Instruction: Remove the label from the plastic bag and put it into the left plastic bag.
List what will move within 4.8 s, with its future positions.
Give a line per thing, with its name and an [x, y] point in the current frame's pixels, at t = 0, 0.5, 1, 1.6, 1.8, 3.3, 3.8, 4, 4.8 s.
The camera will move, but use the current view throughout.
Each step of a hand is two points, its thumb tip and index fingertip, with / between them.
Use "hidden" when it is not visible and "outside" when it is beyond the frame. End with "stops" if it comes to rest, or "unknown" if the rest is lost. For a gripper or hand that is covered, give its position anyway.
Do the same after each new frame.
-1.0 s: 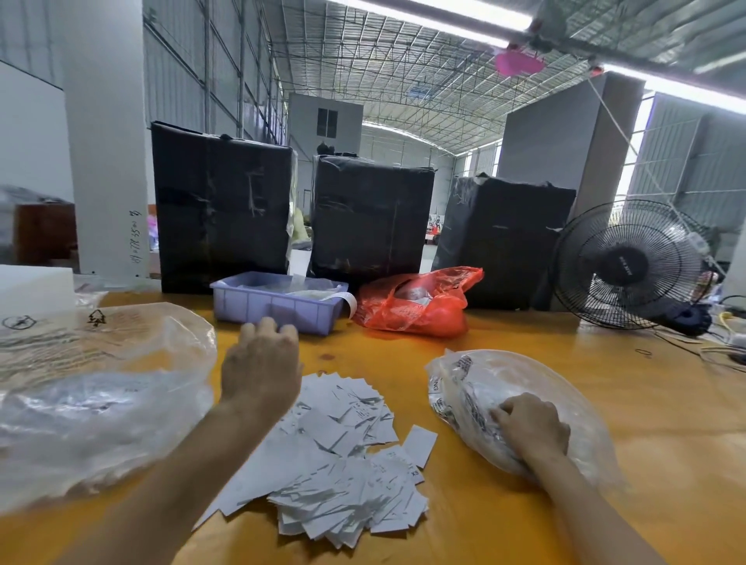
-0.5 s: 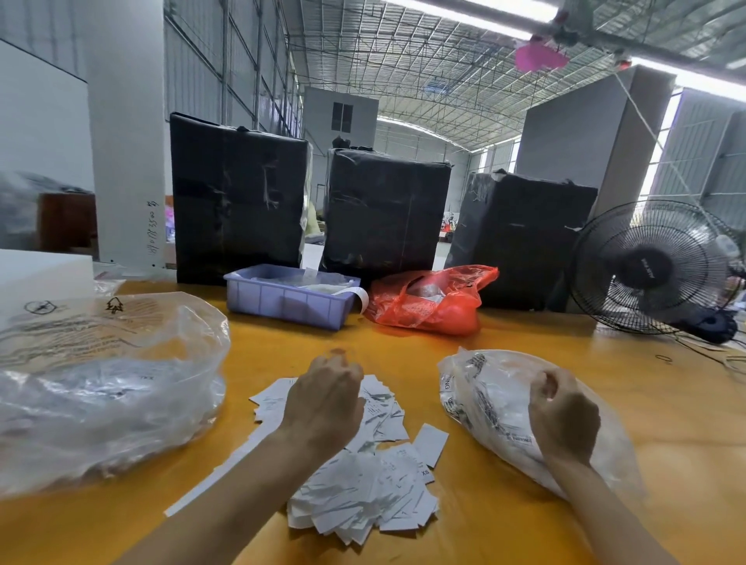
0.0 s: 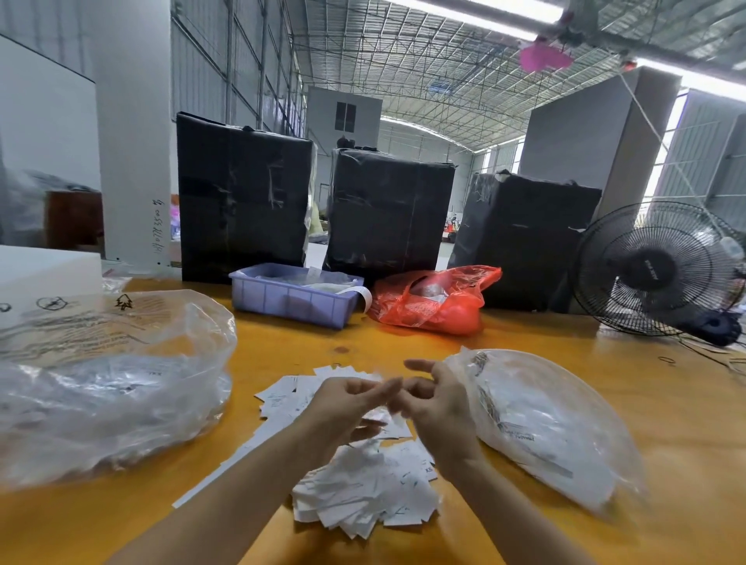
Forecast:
small white printed label: hidden hidden hidden [388, 402] [394, 403] [407, 394] [402, 427] [403, 435] [375, 408]
left hand: [406, 380]/[403, 399] [332, 364]/[325, 370] [313, 369]/[313, 369] [363, 387]/[355, 375] [366, 390]/[358, 378] [400, 424]/[399, 412] [394, 419]/[392, 408] [398, 416]/[394, 408] [379, 380]/[376, 389]
right hand: [388, 387]/[402, 364] [360, 412]/[368, 376] [343, 428]/[319, 412] [387, 414]/[385, 398] [388, 407]/[389, 396] [405, 383]/[400, 389] [393, 410]/[382, 406] [387, 425]/[389, 380] [390, 399]/[393, 382]

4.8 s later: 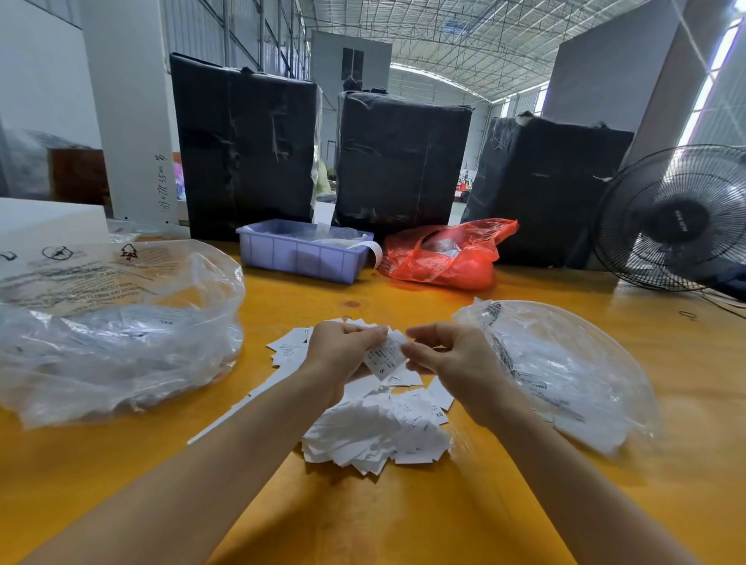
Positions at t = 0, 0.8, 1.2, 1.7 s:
small white printed label: [386, 355] [377, 353] [344, 345] hidden
left hand: [389, 328]/[386, 338] [390, 339]/[384, 340] [352, 340]/[347, 331] [63, 306]/[69, 304]
right hand: [401, 346]/[404, 331] [394, 343]/[397, 339] [354, 339]/[356, 337] [462, 386]/[464, 392]

